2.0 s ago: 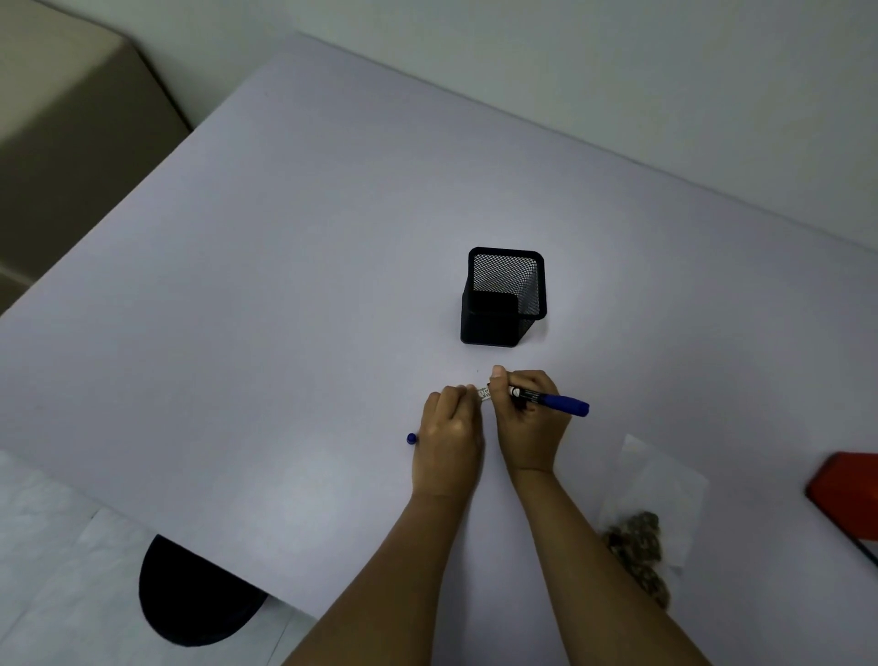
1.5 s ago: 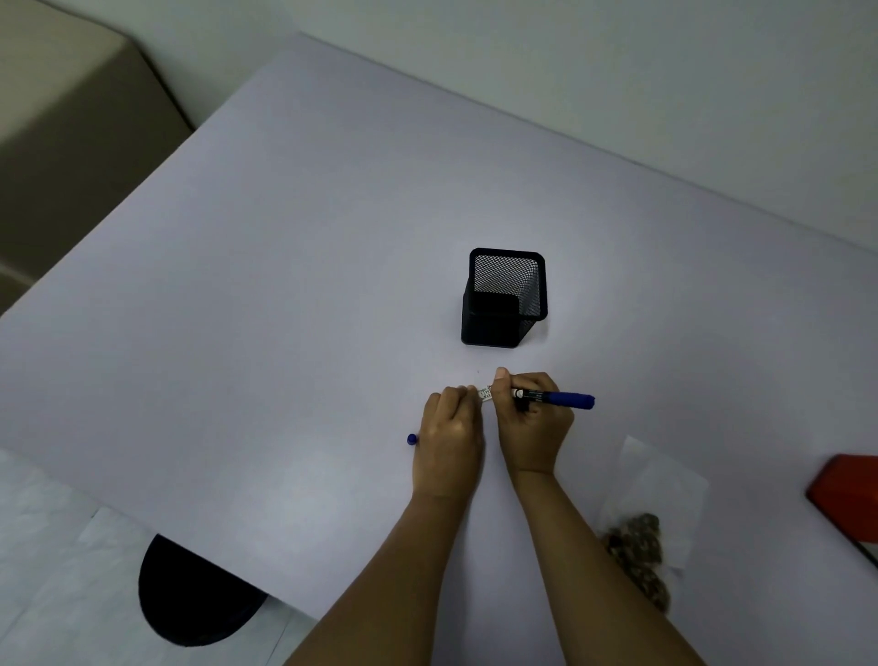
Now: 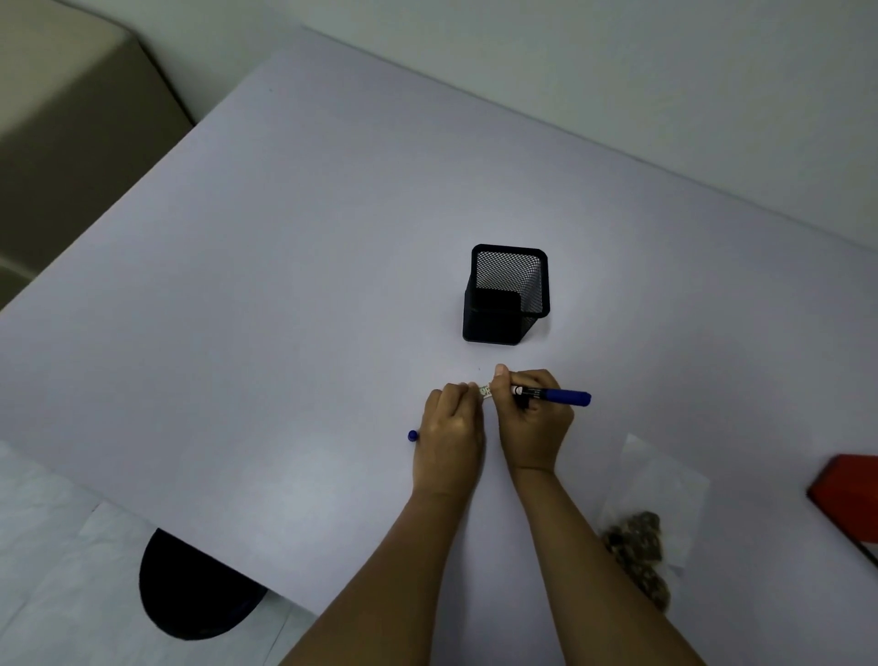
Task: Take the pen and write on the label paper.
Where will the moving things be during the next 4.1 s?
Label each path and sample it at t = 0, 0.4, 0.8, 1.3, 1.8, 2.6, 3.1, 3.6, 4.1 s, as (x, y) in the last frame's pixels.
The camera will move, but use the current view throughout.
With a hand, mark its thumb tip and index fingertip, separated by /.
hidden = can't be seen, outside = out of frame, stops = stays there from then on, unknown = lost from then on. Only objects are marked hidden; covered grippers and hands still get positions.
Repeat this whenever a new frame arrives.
blue and black pen: (540, 394) (540, 392) (538, 394) (539, 393) (537, 397) (602, 381) (646, 382) (628, 410) (617, 408)
small blue pen cap: (413, 435) (413, 435) (413, 435) (413, 435) (413, 435) (413, 435) (413, 435) (462, 425) (521, 412)
left hand: (476, 415)/(475, 398) (475, 415)/(475, 399) (476, 416)/(474, 398) (475, 417)/(475, 398) (475, 418)/(475, 398) (474, 403)/(475, 398) (468, 413)/(476, 392) (422, 432)/(428, 414) (511, 412)/(519, 396)
right hand: (499, 369)/(500, 381) (500, 368)/(498, 383) (502, 370)/(497, 386) (503, 368)/(498, 384) (500, 370)/(498, 386) (559, 353)/(545, 361) (636, 357)/(594, 369) (622, 387)/(602, 407) (608, 391)/(590, 406)

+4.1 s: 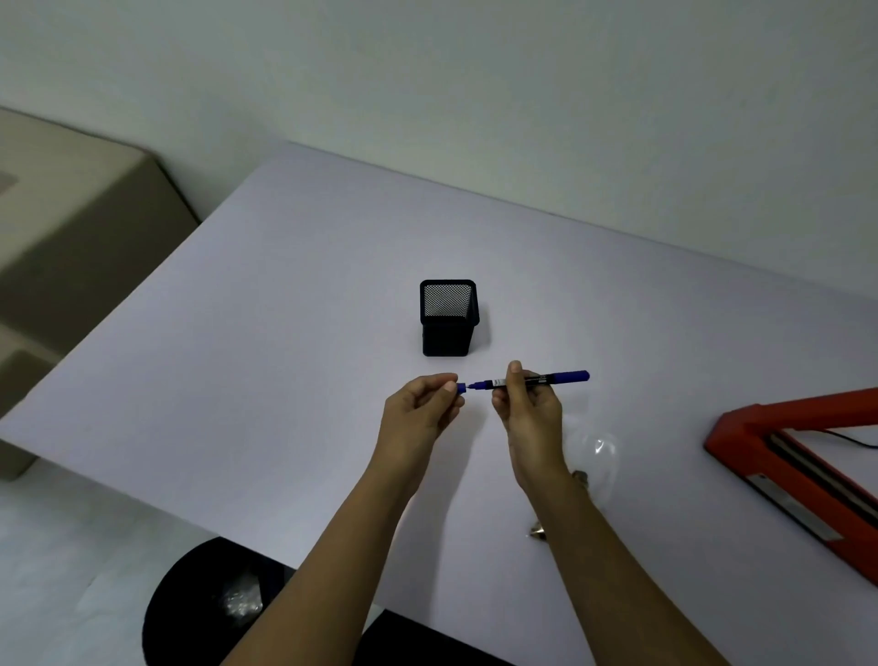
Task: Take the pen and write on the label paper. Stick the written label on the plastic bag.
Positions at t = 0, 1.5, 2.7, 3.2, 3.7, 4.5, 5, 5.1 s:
blue and black pen: (530, 380) (456, 305) stops
white written label sticker: (444, 388) (444, 388) (444, 388) (444, 388) (442, 385) (447, 382) (544, 385) (577, 396)
left hand: (449, 385)/(455, 376) (418, 305)/(429, 316) (408, 305)/(420, 318) (431, 384)/(426, 376) (433, 387)/(434, 381) (442, 386)/(441, 387) (531, 383)/(539, 374) (553, 392)/(561, 379)
right hand: (514, 362)/(503, 375) (457, 287)/(466, 279) (480, 283)/(493, 275) (468, 376)/(473, 365) (449, 382)/(451, 370) (453, 385)/(455, 383) (552, 392)/(548, 380) (577, 399)/(575, 386)

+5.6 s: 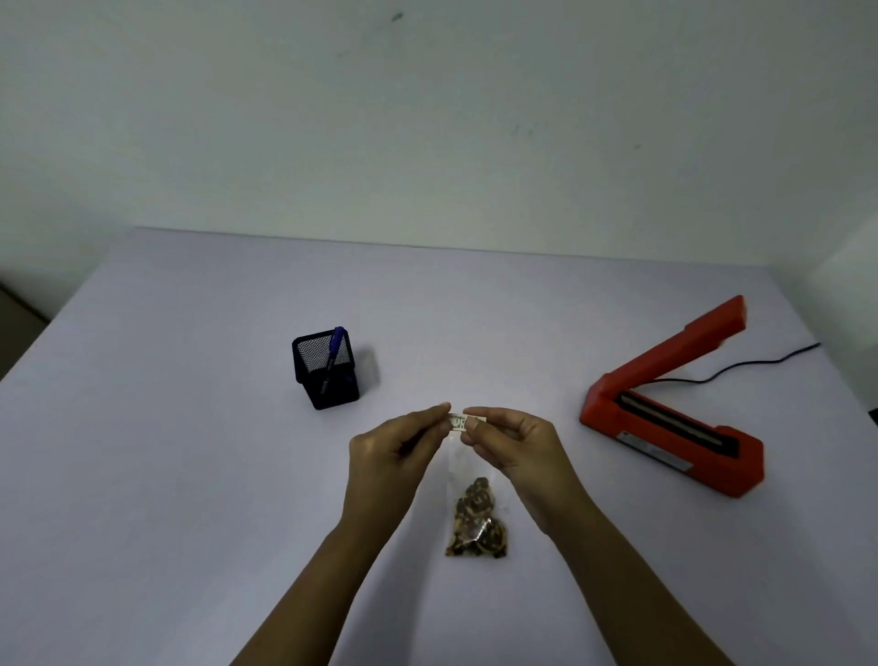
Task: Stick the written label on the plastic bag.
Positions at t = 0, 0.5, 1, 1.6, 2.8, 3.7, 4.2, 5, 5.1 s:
white written label sticker: (465, 423) (463, 414) (452, 413) (311, 407) (485, 459) stops
left hand: (447, 429)/(446, 399) (441, 422)/(441, 397) (423, 416)/(433, 406) (296, 419)/(301, 410) (466, 457)/(469, 452) (468, 452)/(472, 446) (468, 451)/(470, 439) (479, 457)/(454, 412) (478, 458)/(453, 414)
right hand: (469, 421)/(462, 411) (467, 413)/(460, 401) (467, 402)/(451, 399) (353, 449)/(354, 438) (506, 456)/(504, 456) (488, 466)/(518, 448) (488, 462)/(512, 439) stops

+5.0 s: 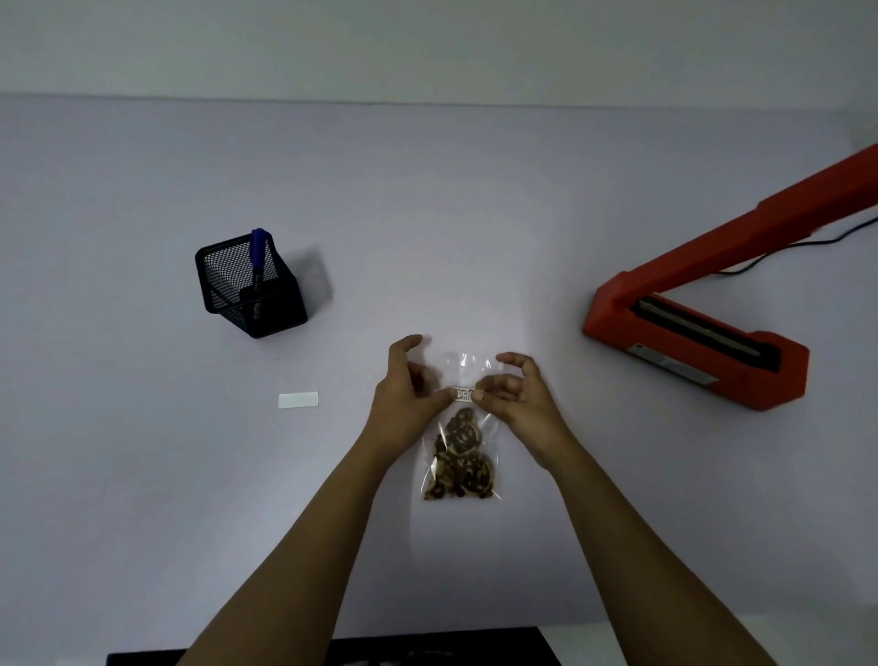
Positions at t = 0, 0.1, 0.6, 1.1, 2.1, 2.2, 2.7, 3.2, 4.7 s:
left hand: (456, 390)/(423, 335) (454, 391)/(423, 337) (450, 394)/(425, 350) (445, 395)/(444, 389) (451, 392)/(435, 394) (451, 391)/(435, 392) (444, 385)/(430, 385) (437, 380)/(429, 383) (440, 424)/(418, 395)
right hand: (473, 397)/(494, 360) (473, 396)/(495, 358) (466, 396)/(496, 362) (467, 392)/(463, 388) (457, 392)/(466, 381) (457, 393)/(467, 381) (464, 388)/(468, 379) (471, 386)/(471, 376) (462, 455)/(476, 423)

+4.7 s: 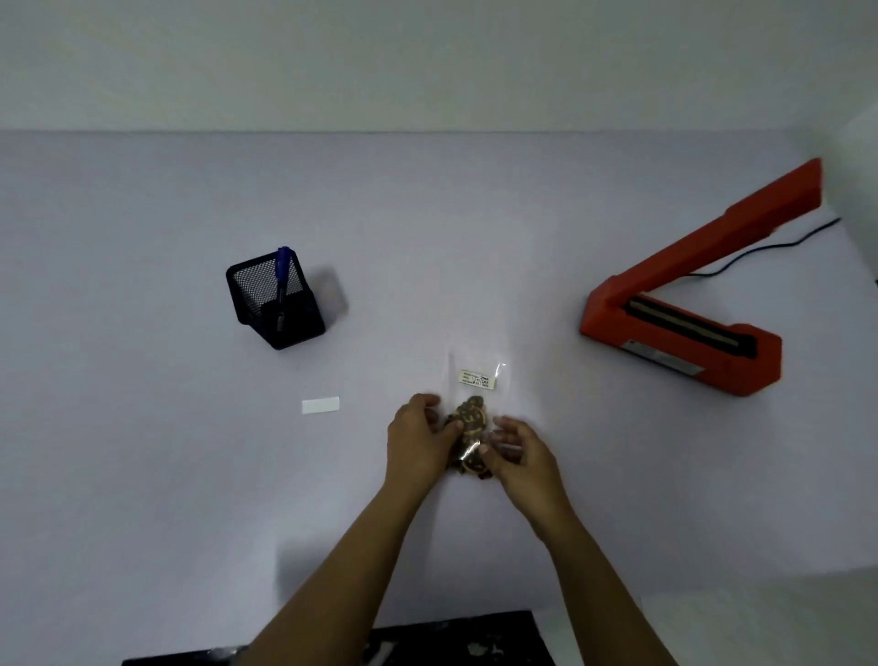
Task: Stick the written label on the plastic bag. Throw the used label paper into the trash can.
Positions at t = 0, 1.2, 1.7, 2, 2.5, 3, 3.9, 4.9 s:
blue and black pen: (281, 290) (281, 290) (281, 290) (281, 290) (281, 290) (281, 290) (366, 160) (376, 128)
white written label sticker: (477, 379) (441, 157) (441, 141) stops
clear plastic bag with brown contents: (472, 416) (443, 193) (444, 179) stops
black mesh pen holder: (276, 299) (276, 299) (276, 299) (276, 299) (276, 299) (280, 299) (364, 174) (375, 140)
left hand: (459, 420)/(436, 395) (434, 181)/(412, 176) (433, 165)/(412, 167) (416, 160)/(394, 156) (255, 199)/(238, 180) (226, 295)/(252, 292) (321, 152)/(318, 168) (333, 172)/(323, 182)
right hand: (481, 447)/(491, 418) (455, 187)/(462, 179) (456, 168)/(466, 163) (452, 159)/(462, 147) (338, 251)/(353, 229) (281, 327)/(283, 272) (392, 252)/(414, 225) (397, 259)/(414, 239)

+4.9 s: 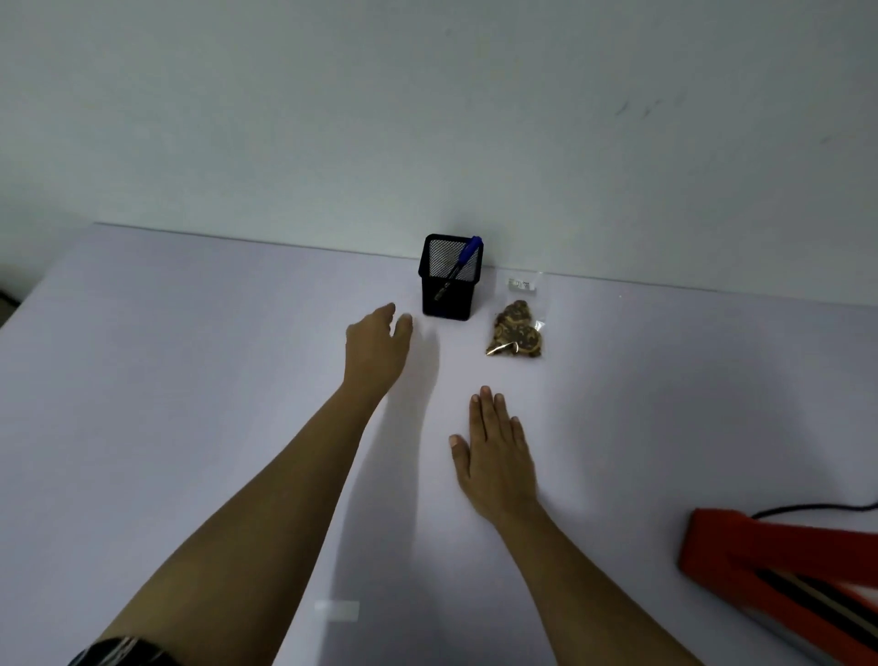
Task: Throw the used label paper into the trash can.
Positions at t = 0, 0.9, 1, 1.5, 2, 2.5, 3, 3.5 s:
blank white label backing strip: (338, 610) (339, 610) (340, 608) (284, 634) outside outside outside hidden
left hand: (401, 322)/(388, 324) (320, 631)/(320, 614) (313, 638)/(318, 622) (271, 652)/(271, 659) outside outside outside outside
right hand: (456, 438)/(478, 397) (376, 624)/(409, 553) (378, 621)/(408, 555) (349, 656)/(381, 568) outside outside outside outside

